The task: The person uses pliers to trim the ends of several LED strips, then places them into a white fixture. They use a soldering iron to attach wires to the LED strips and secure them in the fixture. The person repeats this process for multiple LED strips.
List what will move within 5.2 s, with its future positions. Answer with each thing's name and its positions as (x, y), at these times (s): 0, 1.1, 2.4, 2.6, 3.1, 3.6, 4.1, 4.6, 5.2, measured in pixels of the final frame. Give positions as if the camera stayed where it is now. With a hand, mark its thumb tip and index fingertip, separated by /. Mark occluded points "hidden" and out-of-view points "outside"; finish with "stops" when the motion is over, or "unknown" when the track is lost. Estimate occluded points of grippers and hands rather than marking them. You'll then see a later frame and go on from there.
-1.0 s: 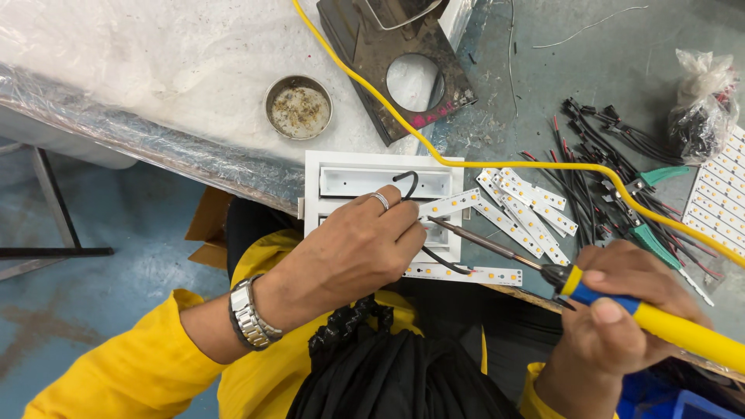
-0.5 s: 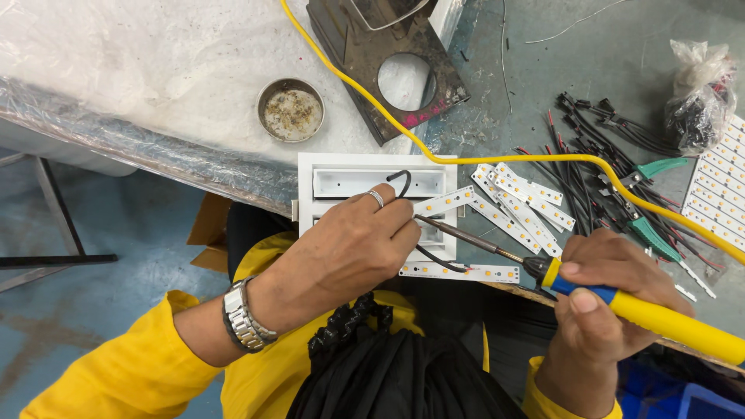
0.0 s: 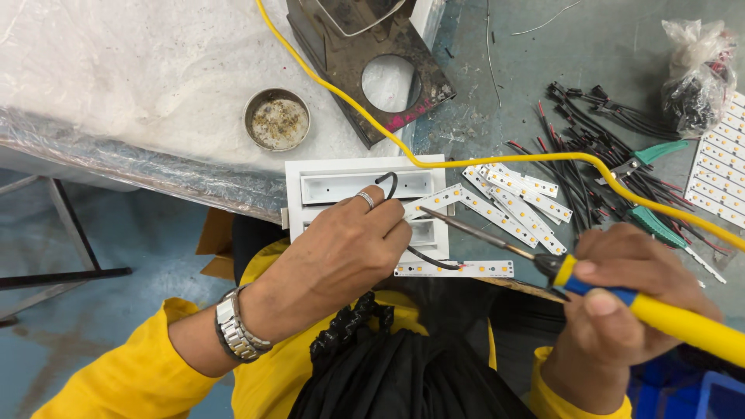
yellow and blue soldering iron: (623, 299) (582, 301) (569, 299) (603, 299) (572, 293) (588, 303) (621, 298) (685, 315) (633, 295)
short black wire: (393, 179) (387, 181) (381, 181) (383, 181) (381, 181) (376, 183) (378, 182) (374, 184) (384, 181)
left hand: (379, 248)/(381, 244) (377, 253)/(374, 248) (366, 251)/(368, 247) (368, 250)/(369, 245) (367, 252)/(369, 248) (362, 252)/(366, 247) (373, 250)/(369, 246) (379, 247)/(379, 232) (389, 248)/(389, 230)
right hand: (595, 294)/(592, 268) (544, 295)/(543, 268) (536, 293)/(536, 266) (563, 290)/(565, 260) (534, 284)/(537, 262) (547, 293)/(547, 265) (592, 291)/(587, 261) (692, 315)/(678, 302) (621, 294)/(639, 280)

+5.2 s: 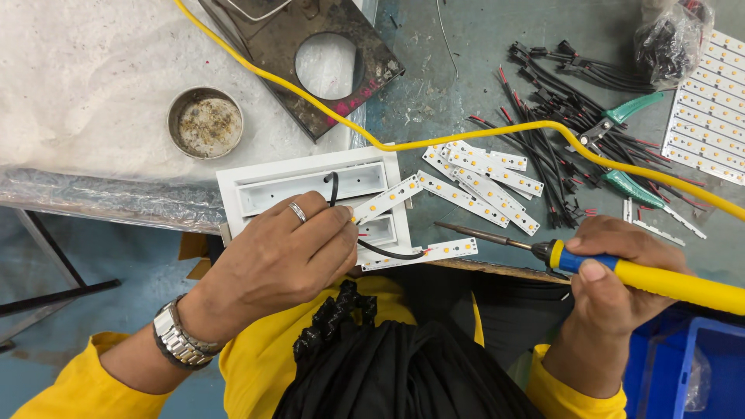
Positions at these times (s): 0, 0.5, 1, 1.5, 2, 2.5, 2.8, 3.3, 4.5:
yellow and blue soldering iron: (603, 268) (634, 253) (583, 242) (561, 246) (581, 252) (566, 253) (565, 262) (568, 260) (561, 264)
short black wire: (335, 180) (339, 179) (345, 174) stops
right hand: (592, 268)/(610, 251) (631, 251)/(639, 243) (575, 244)/(595, 222) (549, 246)/(547, 220) (560, 254)/(591, 228) (546, 256)/(551, 226) (539, 265)/(545, 234) (545, 261)/(550, 234) (532, 263)/(535, 234)

